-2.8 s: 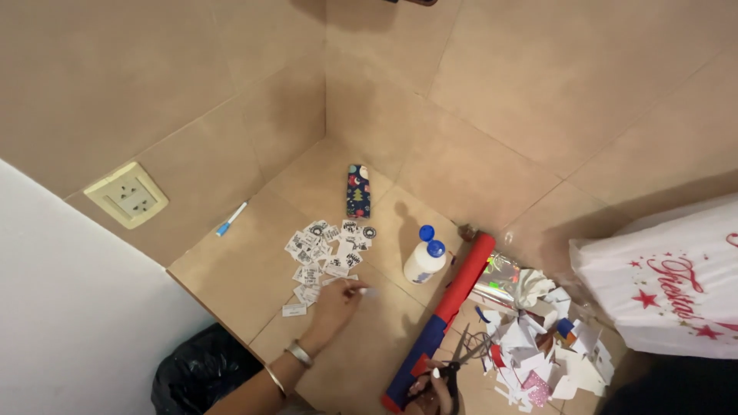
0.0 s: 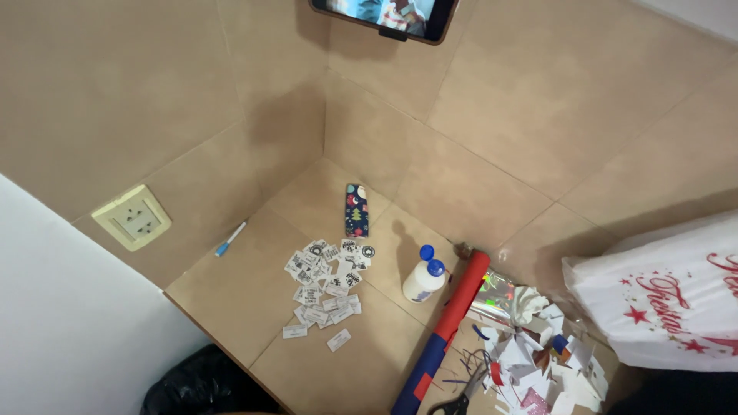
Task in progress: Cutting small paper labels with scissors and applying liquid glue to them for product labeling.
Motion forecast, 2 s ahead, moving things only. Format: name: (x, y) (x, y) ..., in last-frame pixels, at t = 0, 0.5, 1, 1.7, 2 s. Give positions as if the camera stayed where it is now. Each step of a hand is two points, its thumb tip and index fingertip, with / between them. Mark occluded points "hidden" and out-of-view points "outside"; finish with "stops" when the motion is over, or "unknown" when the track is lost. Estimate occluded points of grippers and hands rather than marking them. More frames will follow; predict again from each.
black-handled scissors: (462, 399) (462, 399) (462, 399) (429, 382) (419, 391)

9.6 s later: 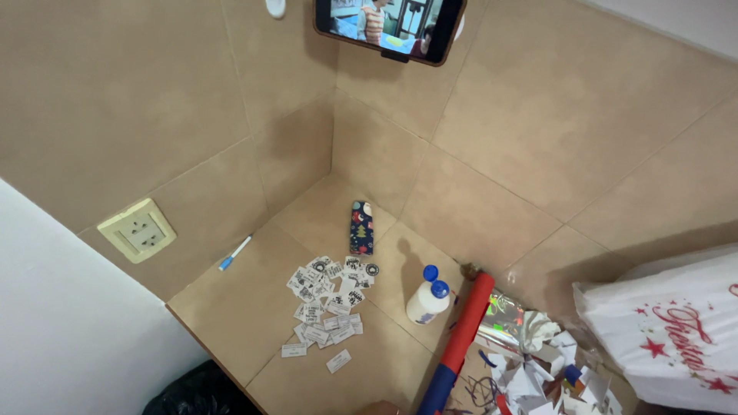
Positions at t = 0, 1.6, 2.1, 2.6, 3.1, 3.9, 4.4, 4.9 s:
black-handled scissors: hidden hidden hidden outside (517, 365) (539, 369) (564, 363) (560, 335)
roll of red and blue paper: (457, 349) (443, 344) (455, 349) (470, 280) (510, 263) (560, 292) (583, 282) (558, 283)
small white paper label: hidden (416, 395) (413, 408) (401, 389) (394, 376) (394, 354) (377, 328) (389, 353)

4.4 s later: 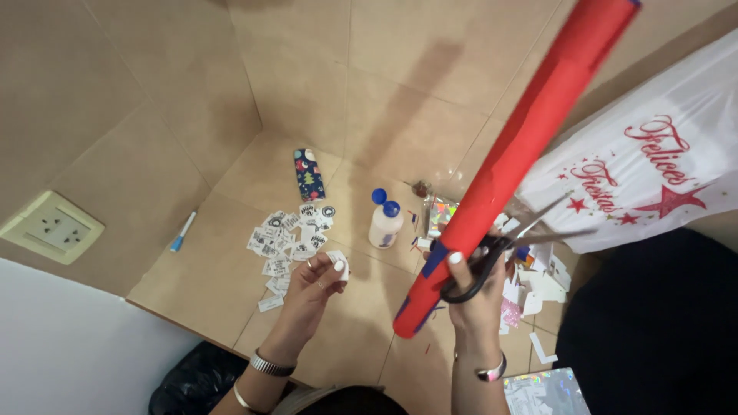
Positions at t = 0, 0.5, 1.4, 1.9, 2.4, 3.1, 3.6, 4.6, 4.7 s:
black-handled scissors: (503, 243) (498, 222) (503, 224) (496, 224) (488, 231) (485, 236) (498, 242) (492, 245) (491, 247)
roll of red and blue paper: (507, 167) (490, 177) (491, 170) (498, 181) (491, 197) (472, 219) (483, 244) (499, 235) (496, 238)
small white paper label: (339, 265) (353, 283) (360, 292) (385, 314) (384, 317) (379, 308) (380, 326) (369, 303) hidden
left hand: (340, 267)/(335, 265) (357, 286)/(352, 283) (364, 292)/(364, 292) (387, 315)/(386, 311) (377, 315)/(382, 317) (376, 306)/(376, 305) (380, 329)/(378, 330) (382, 300)/(382, 290) (379, 294)/(406, 313)
right hand: (453, 255)/(477, 229) (461, 226)/(468, 214) (453, 227)/(489, 202) (445, 232)/(472, 207) (453, 260)/(441, 228) (463, 258)/(439, 234) (504, 239)/(482, 204) (502, 257)/(490, 226) (500, 258)/(488, 224)

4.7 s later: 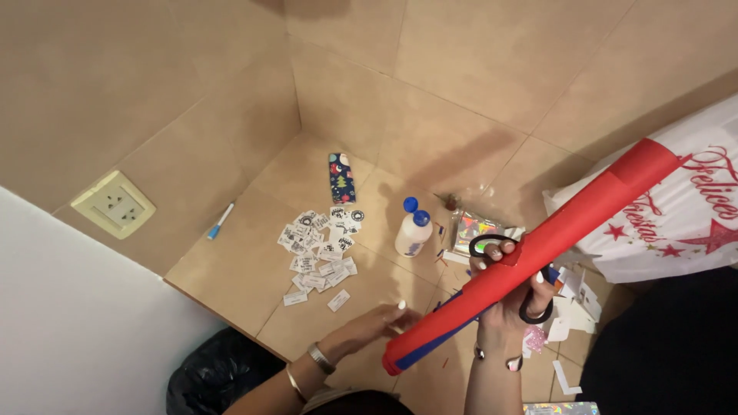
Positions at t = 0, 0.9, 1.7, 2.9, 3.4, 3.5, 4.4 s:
black-handled scissors: (525, 265) (546, 261) (543, 253) (511, 273) (517, 269) (527, 266) (501, 268)
roll of red and blue paper: (530, 256) (525, 227) (519, 225) (476, 241) (481, 244) (489, 247) (465, 269)
left hand: (404, 300)/(428, 323) (395, 310)/(384, 281) (343, 264)/(410, 269) (403, 317)/(416, 289) (418, 343)/(430, 294) (420, 349)/(430, 297) (433, 344)/(424, 340)
right hand: (534, 277)/(523, 242) (498, 245)/(526, 232) (503, 249)/(517, 230) (451, 278)/(495, 243) (469, 276)/(495, 243) (486, 274)/(500, 245) (479, 260)/(484, 251)

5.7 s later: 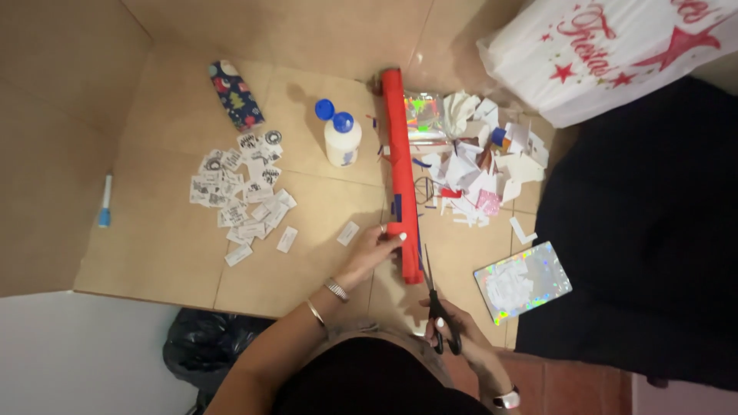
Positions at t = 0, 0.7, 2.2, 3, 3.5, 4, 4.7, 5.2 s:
black-handled scissors: (434, 297) (440, 304) (436, 319) (438, 238) (424, 230) (414, 225) (415, 230) (436, 230)
roll of red and blue paper: (402, 176) (404, 173) (408, 176) (397, 187) (384, 188) stops
small white paper label: (347, 233) (347, 233) (347, 233) (347, 233) (347, 233) (355, 235) (377, 265) (408, 249)
left hand: (405, 236)/(407, 235) (392, 231)/(394, 233) (403, 232)/(401, 231) (383, 232)/(386, 241) (359, 237)/(345, 216) (352, 235)/(350, 223) (373, 253)/(377, 248) (396, 266)/(368, 226)
right hand: (438, 325)/(420, 303) (443, 322)/(428, 311) (450, 336)/(429, 332) (416, 253)/(442, 232) unknown

